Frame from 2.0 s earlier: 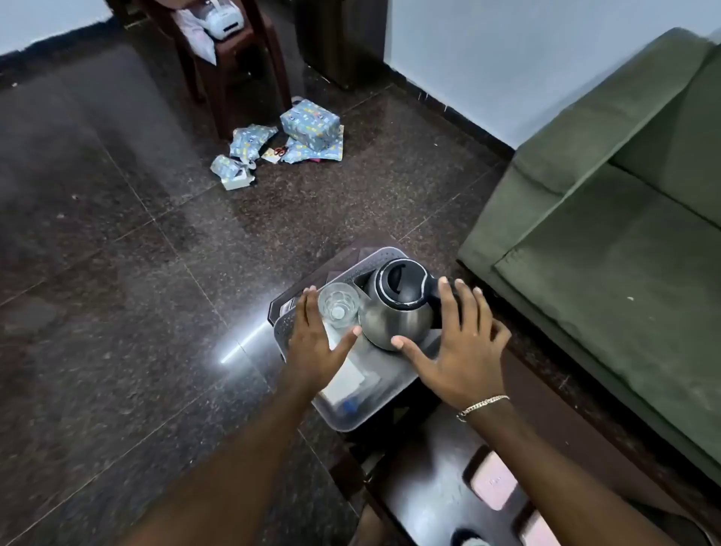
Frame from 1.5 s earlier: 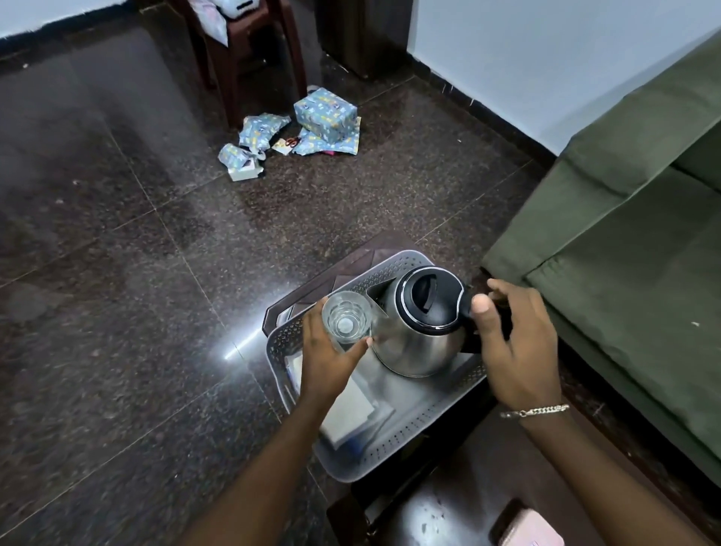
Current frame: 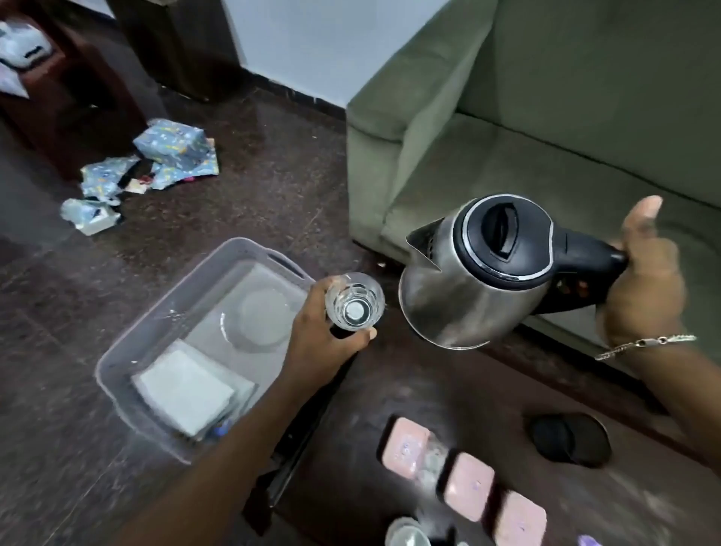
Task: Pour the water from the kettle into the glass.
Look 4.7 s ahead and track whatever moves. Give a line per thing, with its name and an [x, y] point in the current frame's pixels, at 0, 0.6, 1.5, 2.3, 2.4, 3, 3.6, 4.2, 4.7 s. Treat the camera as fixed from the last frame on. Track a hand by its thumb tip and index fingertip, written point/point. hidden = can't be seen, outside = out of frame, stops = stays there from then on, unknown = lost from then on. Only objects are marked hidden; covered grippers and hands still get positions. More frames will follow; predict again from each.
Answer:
steel electric kettle with black handle: [484, 270] [619, 366] [616, 380] [619, 376] [618, 376] [623, 380] [626, 383] [633, 379] [585, 345]
clear drinking glass: [355, 303] [488, 394] stops
left hand: [372, 332]/[346, 283] [497, 425]/[485, 375] [499, 428]/[485, 376] [498, 428]/[484, 377] [499, 428]/[485, 377] [498, 429]/[487, 378] [500, 429]/[486, 380] [505, 435]/[478, 369] [467, 392]/[426, 314]
right hand: [650, 193]/[580, 264] [692, 298]/[702, 354] [624, 333]/[660, 361] [626, 333]/[653, 353] [624, 333]/[653, 353] [628, 337]/[660, 357] [623, 334]/[668, 362] [666, 316]/[679, 370] [702, 268]/[677, 341]

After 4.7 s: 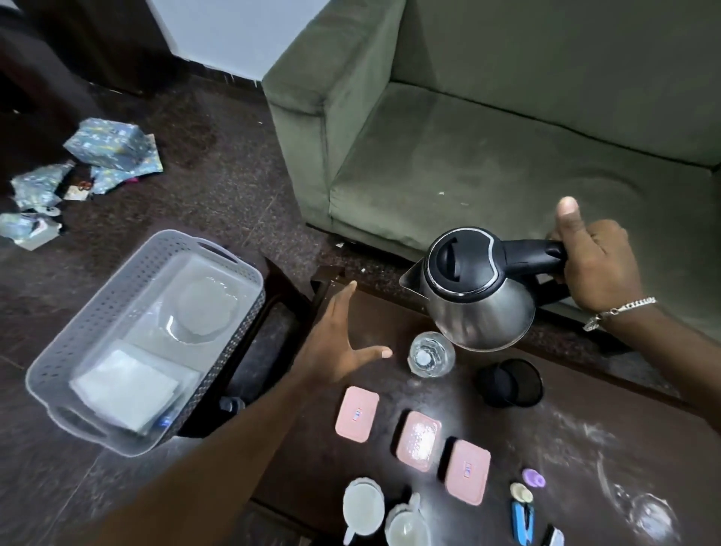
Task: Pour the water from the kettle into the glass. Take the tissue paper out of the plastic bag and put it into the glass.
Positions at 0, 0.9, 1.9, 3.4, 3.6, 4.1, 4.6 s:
steel electric kettle with black handle: [475, 286] [173, 252] [174, 288] stops
clear plastic bag with blue zip: [135, 391] [135, 391] [138, 398] [355, 309] [424, 332] [512, 357] [597, 338]
white folded tissue paper: [126, 388] [126, 388] [130, 399] [348, 305] [417, 323] [510, 345] [519, 334]
left hand: [392, 349]/[353, 281] [143, 349]/[110, 297] [134, 369]/[134, 358] [358, 308]/[360, 314] [416, 316]/[416, 315] [501, 338]/[497, 330] [540, 318]/[548, 303]
right hand: [564, 199]/[555, 271] [216, 169]/[222, 221] [212, 241]/[222, 249] [347, 370]/[358, 360] [432, 340]/[455, 318] [522, 365]/[543, 379] [578, 383]/[559, 358]

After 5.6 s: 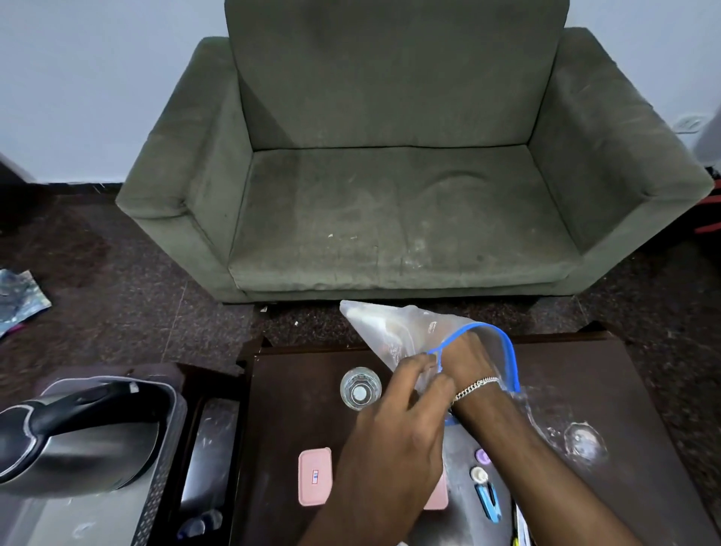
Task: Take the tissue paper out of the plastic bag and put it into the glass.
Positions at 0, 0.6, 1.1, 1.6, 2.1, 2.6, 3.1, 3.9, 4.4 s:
clear plastic bag with blue zip: [428, 343] [404, 343] [434, 408] [410, 344] [370, 395] [364, 404] [374, 397] [427, 394] [427, 349]
white folded tissue paper: [397, 335] [390, 354] [444, 333] [455, 373] [486, 347] [455, 378] stops
left hand: [436, 401]/[456, 392] [380, 360]/[393, 324] [387, 348]/[402, 345] [425, 374]/[398, 385] [357, 399]/[346, 395] [347, 407]/[343, 406] [349, 385]/[355, 392] [371, 367]/[346, 329] [381, 367]/[380, 338]
right hand: [431, 347]/[439, 358] [396, 375]/[391, 376] [449, 321]/[442, 309] [463, 360]/[437, 322] [510, 333]/[500, 317] [481, 367]/[462, 363] [449, 346]/[457, 323] [470, 353]/[476, 307] [482, 316]/[493, 266]

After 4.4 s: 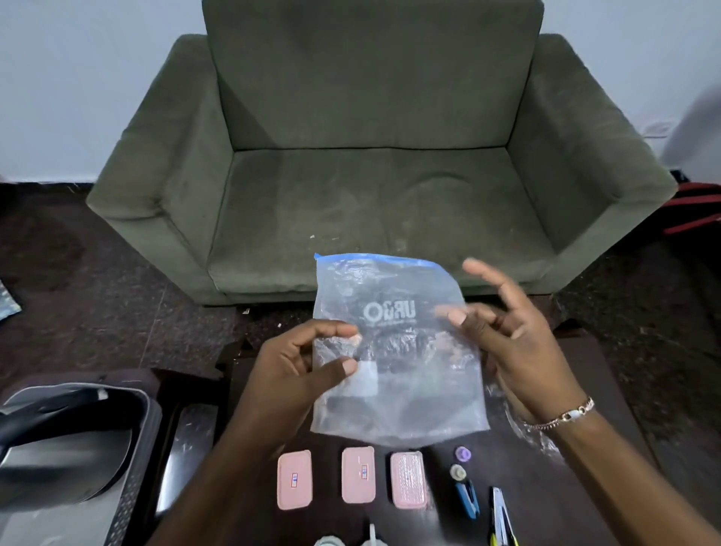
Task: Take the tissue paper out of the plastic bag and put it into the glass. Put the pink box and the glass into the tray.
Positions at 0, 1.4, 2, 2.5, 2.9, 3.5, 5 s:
clear plastic bag with blue zip: [397, 349] [298, 401] outside outside outside [32, 536] [32, 536]
small pink lidded box: [294, 480] [294, 480] [294, 480] [294, 480] [294, 480] [294, 480] outside
small pink lidded box: [358, 474] [358, 474] [358, 474] [358, 474] [358, 474] [358, 474] [91, 527]
left hand: [355, 368]/[354, 338] [228, 385]/[205, 396] outside outside outside [220, 514]/[209, 456] outside/[53, 501]
right hand: [453, 316]/[464, 266] [314, 369]/[306, 349] outside outside outside [254, 507]/[271, 454] outside/[95, 489]

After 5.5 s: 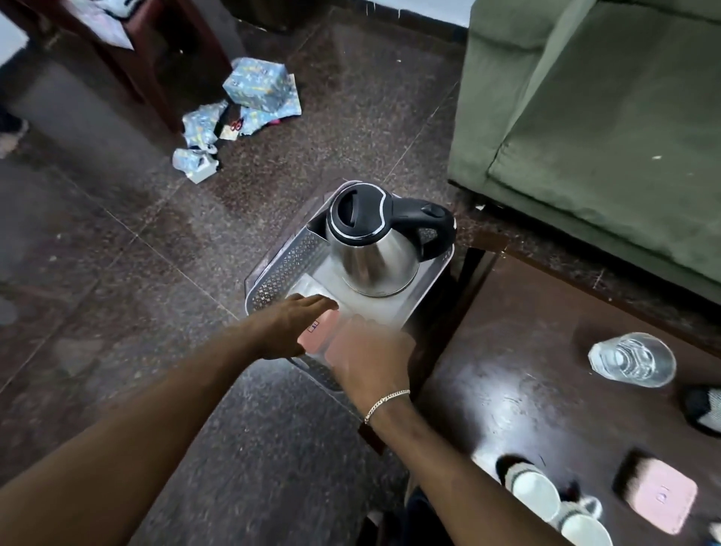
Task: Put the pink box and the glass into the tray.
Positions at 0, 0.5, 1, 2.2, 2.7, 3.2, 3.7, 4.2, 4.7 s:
small pink lidded box: [661, 495] [661, 495] [661, 495] [664, 497] [657, 482] [587, 417] [419, 339] [291, 308] [294, 301]
small purple and cream round pieces: outside outside outside outside outside [665, 430] [481, 348] [367, 344] [355, 345]
left hand: [301, 354]/[332, 304] [308, 357]/[344, 304] [401, 379]/[439, 310] [649, 529]/[693, 468] [640, 513]/[681, 451] [569, 451]/[612, 380] [413, 378]/[438, 303] [283, 339]/[306, 282] [280, 323]/[314, 280]
right hand: [334, 372]/[359, 324] [338, 371]/[362, 318] [501, 395]/[524, 360] outside [719, 533]/[720, 515] [661, 446]/[668, 429] [477, 367]/[479, 348] [362, 355]/[359, 338] [352, 350]/[353, 338]

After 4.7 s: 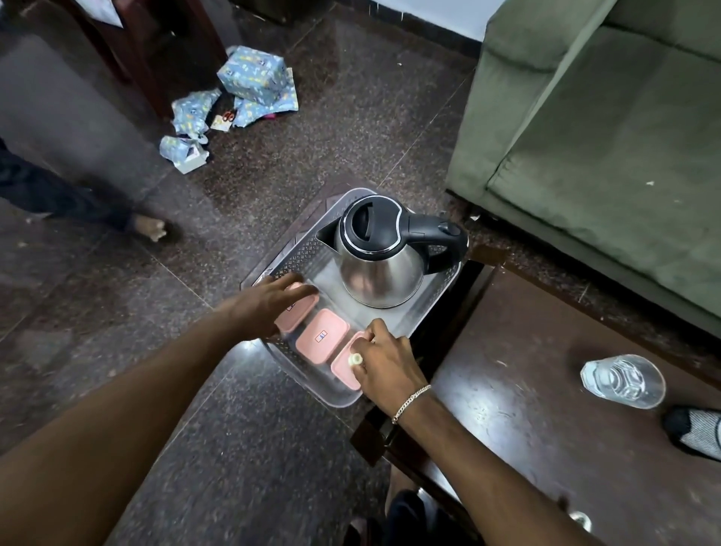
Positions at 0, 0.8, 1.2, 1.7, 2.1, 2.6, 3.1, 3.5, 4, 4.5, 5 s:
small white cup: [524, 506] [524, 506] [524, 506] [528, 511] [521, 505] [516, 461] [325, 302] [313, 264] [321, 264] [322, 266] [321, 271]
small white cup: outside outside outside outside [553, 538] [548, 487] [438, 363] [394, 324] [389, 321] [382, 325] [380, 325]
left hand: [279, 331]/[316, 288] [294, 341]/[324, 281] [447, 414]/[461, 337] outside/[549, 485] [519, 542]/[538, 500] [517, 495]/[541, 456] [343, 336]/[330, 287] [333, 282]/[303, 256] [342, 280]/[327, 238] [344, 284]/[326, 239] [343, 284]/[316, 254]
right hand: [355, 364]/[356, 351] [369, 380]/[379, 334] [516, 436]/[528, 384] outside/[592, 521] outside/[570, 524] [552, 535]/[568, 479] [441, 397]/[455, 341] [383, 341]/[409, 302] [376, 335]/[404, 302] [368, 344]/[398, 307] [362, 338]/[395, 309]

